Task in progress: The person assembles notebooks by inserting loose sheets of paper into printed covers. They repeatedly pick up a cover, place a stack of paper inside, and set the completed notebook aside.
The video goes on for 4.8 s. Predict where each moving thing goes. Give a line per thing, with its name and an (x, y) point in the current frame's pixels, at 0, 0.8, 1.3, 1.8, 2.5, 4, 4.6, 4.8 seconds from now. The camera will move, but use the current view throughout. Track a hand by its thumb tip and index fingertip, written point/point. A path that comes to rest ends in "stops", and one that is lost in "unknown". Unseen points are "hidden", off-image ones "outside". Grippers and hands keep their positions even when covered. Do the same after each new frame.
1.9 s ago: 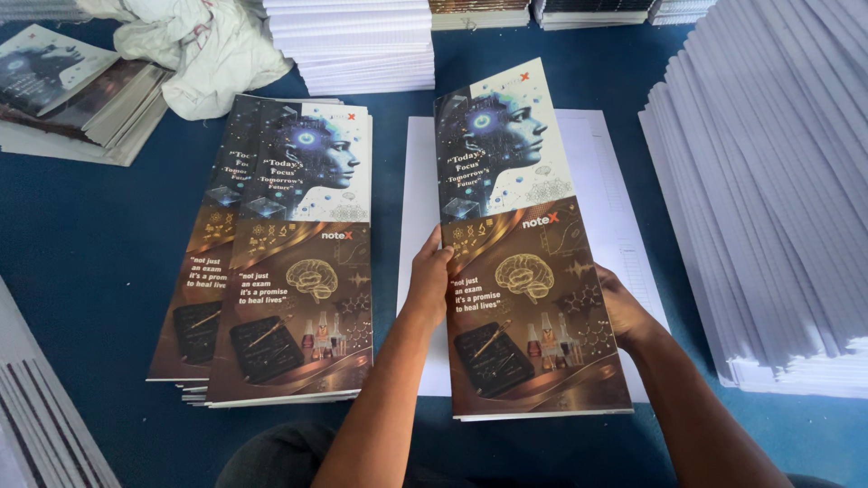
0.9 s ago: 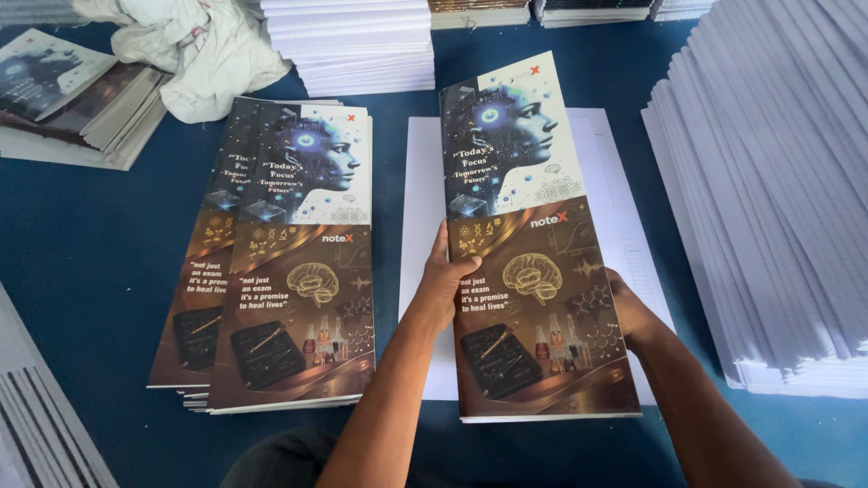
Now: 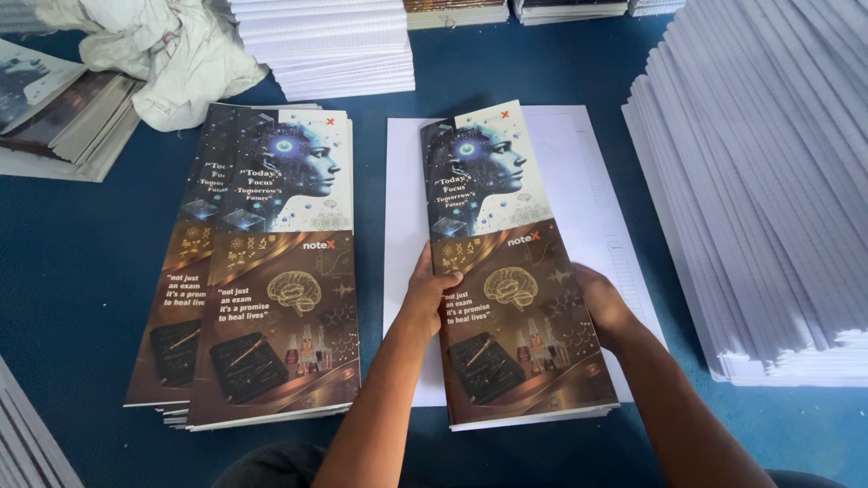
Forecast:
assembled noteX notebook with pages: (510, 264) (510, 262) (494, 260) (435, 240) (126, 272) outside outside outside
left hand: (461, 277)/(442, 237) (476, 305)/(463, 274) (457, 303)/(445, 266) (387, 290)/(377, 247) (25, 384)/(9, 328) outside outside outside
right hand: (573, 271)/(554, 273) (546, 295)/(546, 283) (529, 295)/(535, 290) (468, 276)/(472, 266) (158, 320)/(166, 302) outside outside outside

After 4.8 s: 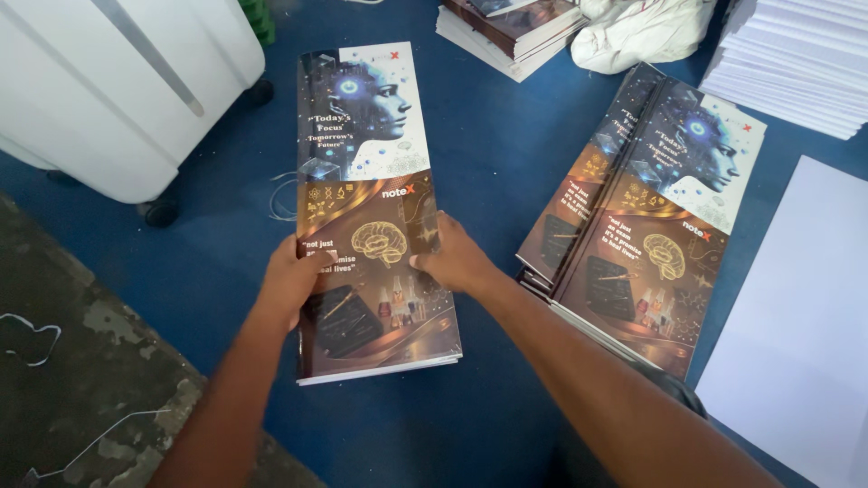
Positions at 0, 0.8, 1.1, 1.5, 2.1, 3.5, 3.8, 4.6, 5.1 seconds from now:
left hand: (332, 255)/(327, 239) (334, 260)/(324, 221) (348, 252)/(329, 223) (516, 183)/(508, 142) (845, 293)/(832, 252) (791, 378)/(762, 359) (779, 375)/(785, 350) (820, 397)/(813, 368) (820, 390)/(807, 366)
right hand: (412, 259)/(440, 211) (413, 260)/(460, 218) (451, 241)/(493, 190) (755, 282)/(777, 241) outside outside outside unknown

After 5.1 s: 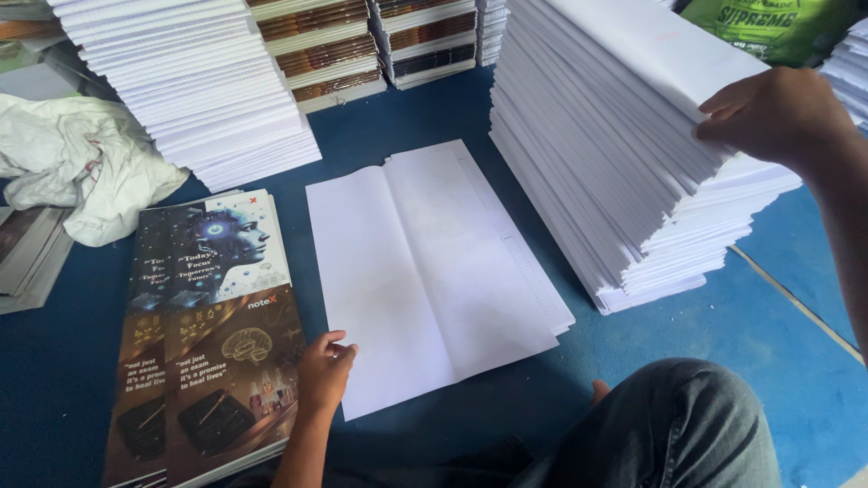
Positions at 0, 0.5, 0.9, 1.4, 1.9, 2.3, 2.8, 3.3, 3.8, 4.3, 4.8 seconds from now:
folded bundle of ruled white paper: (651, 47) (663, 55) (666, 58) (659, 66) (647, 76) (615, 107) (582, 147) (506, 178) (476, 231) (467, 239) (472, 248)
white index sheet: (420, 268) (420, 268) (420, 268) (420, 268) (420, 268) (420, 268) (420, 268) (420, 268) (420, 268) (403, 276) (404, 273)
left hand: (355, 347)/(345, 336) (414, 319)/(412, 310) (543, 235)/(546, 230) (651, 116)/(651, 138) (607, 142)/(607, 141) (561, 182)/(557, 173) (517, 235)/(503, 208) (472, 298)/(458, 276) (358, 347)/(332, 341) (338, 346)/(321, 334) (339, 337)/(337, 348)
right hand: (708, 131)/(720, 112) (656, 129)/(672, 111) (698, 128)/(714, 122) (736, 141)/(763, 129) (726, 133)/(747, 148) (691, 132)/(701, 147) (621, 155)/(627, 164) (538, 198)/(537, 180) (499, 240)/(500, 223) (489, 250)/(492, 236) (494, 258)/(500, 246)

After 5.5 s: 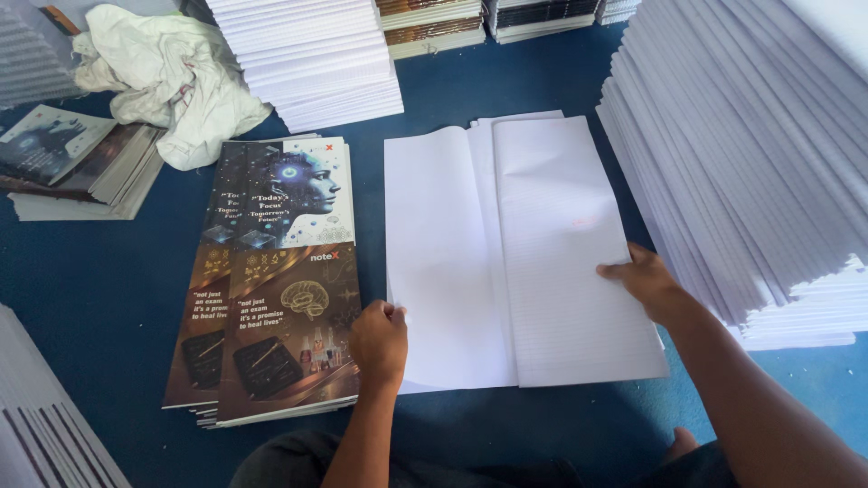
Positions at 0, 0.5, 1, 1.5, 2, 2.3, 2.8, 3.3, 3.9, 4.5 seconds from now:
folded bundle of ruled white paper: (570, 249) (566, 236) (549, 237) (588, 232) (592, 237) hidden hidden hidden hidden hidden
white index sheet: (481, 255) (475, 254) (465, 240) (543, 242) (547, 248) (547, 245) (534, 251) stops
left hand: (400, 310)/(394, 318) (414, 282)/(405, 310) (463, 267)/(473, 267) (500, 267)/(493, 257) (505, 276)/(492, 260) (486, 261)/(489, 261) (487, 275)/(486, 268) stops
right hand: (597, 268)/(606, 251) (595, 247)/(602, 223) (580, 250)/(588, 233) (577, 254)/(582, 248) (576, 248)/(577, 246) (570, 243)/(571, 235) (556, 251)/(556, 257) (567, 244)/(559, 259) (570, 231)/(570, 232) (564, 221)/(576, 226)

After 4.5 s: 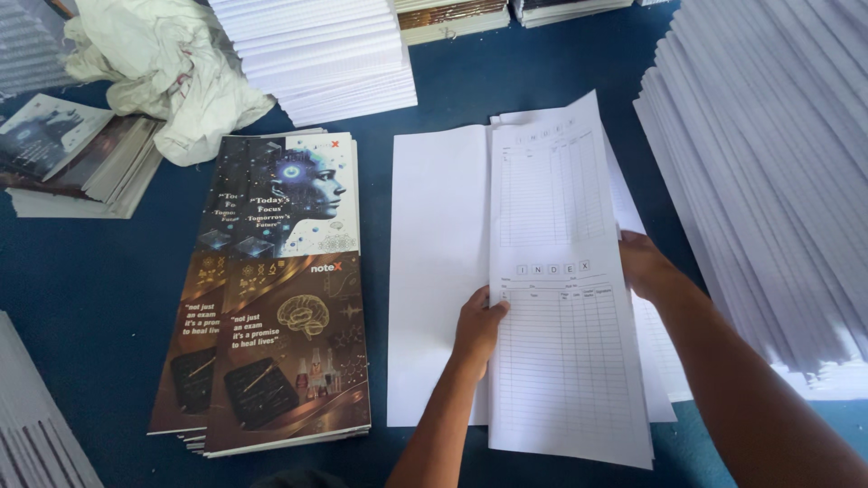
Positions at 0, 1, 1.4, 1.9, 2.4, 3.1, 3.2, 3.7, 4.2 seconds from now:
white index sheet: (559, 278) (558, 283) (556, 280) (556, 280) (556, 280) (549, 285) (544, 283) stops
left hand: (504, 305)/(505, 291) (495, 294)/(499, 279) (488, 292)/(496, 275) (489, 290)/(498, 273) (488, 291)/(496, 273) (504, 293)/(505, 296) (504, 293)/(504, 296) (490, 285)/(496, 292) (494, 289)/(498, 294)
right hand: (595, 240)/(607, 244) (582, 261)/(583, 247) (578, 265)/(584, 246) (578, 267)/(583, 249) (576, 264)/(581, 250) (572, 269)/(567, 248) (571, 266)/(563, 255) (612, 223)/(593, 247) (570, 273)/(578, 287)

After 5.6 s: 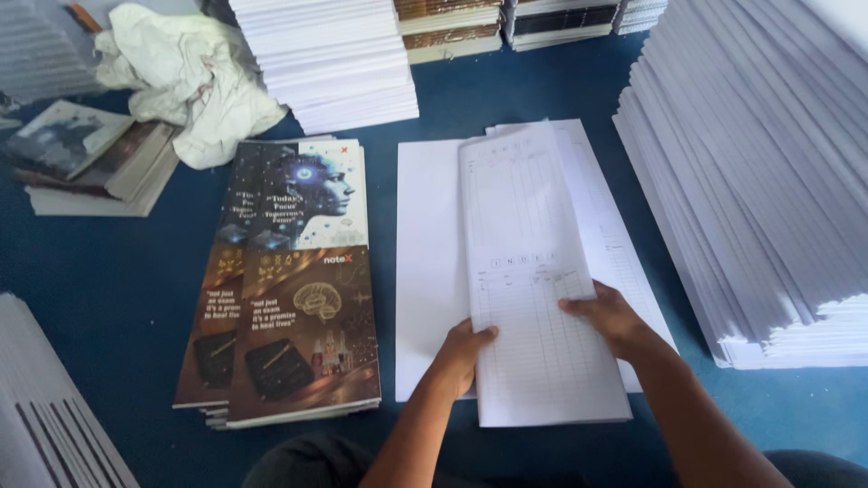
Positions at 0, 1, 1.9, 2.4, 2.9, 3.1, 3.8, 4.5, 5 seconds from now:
white index sheet: (532, 271) (532, 263) (534, 260) (533, 263) (533, 264) (532, 262) (533, 262) (533, 263) (544, 250)
printed noteX cover: (306, 274) (306, 274) (306, 274) (306, 274) (306, 274) (306, 274) (304, 270) (298, 267) (338, 247)
left hand: (496, 327)/(498, 322) (489, 315)/(487, 305) (496, 313)/(486, 311) (454, 302)/(445, 300) (386, 303)/(332, 271) (382, 306)/(331, 273) (371, 286)/(362, 262) (368, 298)/(352, 257) (399, 277)/(380, 230)
right hand: (559, 301)/(570, 288) (558, 297)/(569, 287) (562, 293)/(570, 284) (558, 296)/(569, 287) (557, 293)/(567, 283) (557, 293)/(568, 283) (558, 292)/(569, 282) (558, 293)/(568, 284) (572, 281)/(578, 263)

